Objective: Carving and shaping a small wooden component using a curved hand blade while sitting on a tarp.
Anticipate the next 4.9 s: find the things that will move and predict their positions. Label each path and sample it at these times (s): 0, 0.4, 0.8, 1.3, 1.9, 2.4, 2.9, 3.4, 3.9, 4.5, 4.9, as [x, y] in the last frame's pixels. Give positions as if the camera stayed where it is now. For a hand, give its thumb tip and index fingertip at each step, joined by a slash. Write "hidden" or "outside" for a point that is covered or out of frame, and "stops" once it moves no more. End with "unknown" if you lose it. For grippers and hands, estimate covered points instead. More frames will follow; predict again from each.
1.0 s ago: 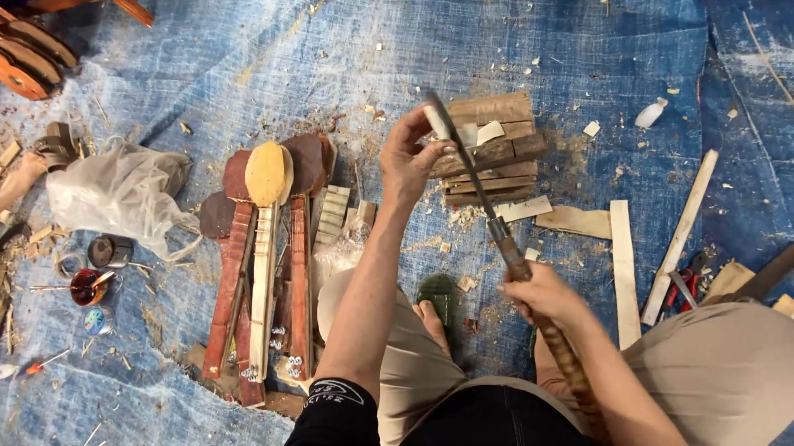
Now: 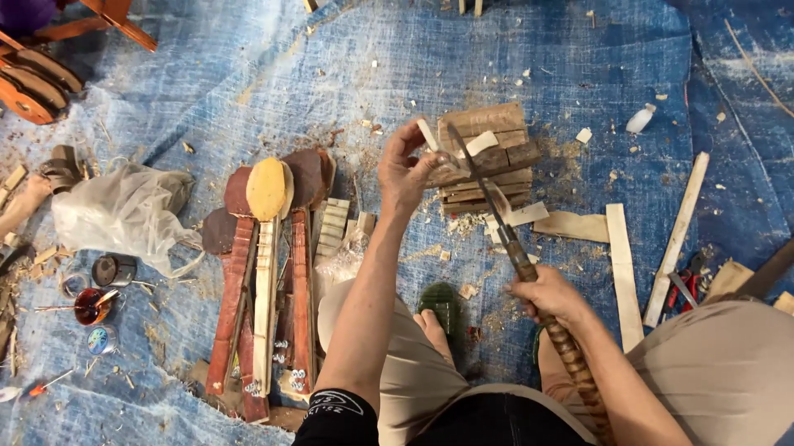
curved billhook with long wooden handle: [526, 273] [552, 269] [559, 294] [559, 294] [559, 294] [559, 294] [559, 294] [541, 258] [523, 195] [520, 205] [525, 209]
pale tapered wooden slat: [437, 146] [416, 152] [457, 147] [475, 167] [548, 212] [505, 188] [441, 150] [392, 161] [380, 129] [444, 96] [438, 98]
left hand: [449, 155]/[422, 119] [429, 146]/[409, 116] [423, 133]/[404, 117] [376, 127]/[408, 121] [490, 180]/[479, 128] [519, 225]/[520, 193] [451, 167]/[447, 160] [398, 150]/[408, 123] [375, 133]/[403, 120] [445, 118]/[441, 84] [452, 117]/[430, 75]
right hand: [513, 291]/[517, 290] [538, 281]/[554, 271] [549, 249]/[555, 238] [595, 221]/[582, 215] [627, 220]/[631, 210] [617, 219]/[605, 214] [553, 287]/[555, 289] [551, 212]/[537, 227] [542, 221]/[543, 212] [533, 250]/[536, 228] [540, 227]/[536, 203]

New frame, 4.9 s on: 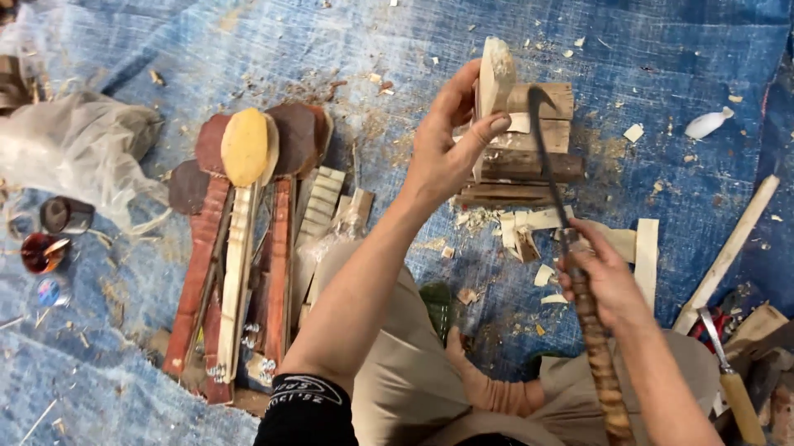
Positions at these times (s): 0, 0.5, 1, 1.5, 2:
curved billhook with long wooden handle: [574, 266] outside hidden outside outside
pale tapered wooden slat: [491, 99] [501, 131] [482, 143] [438, 174] [441, 184]
left hand: [505, 128]/[487, 65] [516, 159]/[502, 99] [494, 169]/[482, 112] [458, 198]/[437, 152] [457, 204]/[443, 165]
right hand: [572, 251]/[571, 220] [603, 315]/[585, 258] [650, 399]/[609, 306] [504, 272]/[491, 229] [512, 203]/[464, 189]

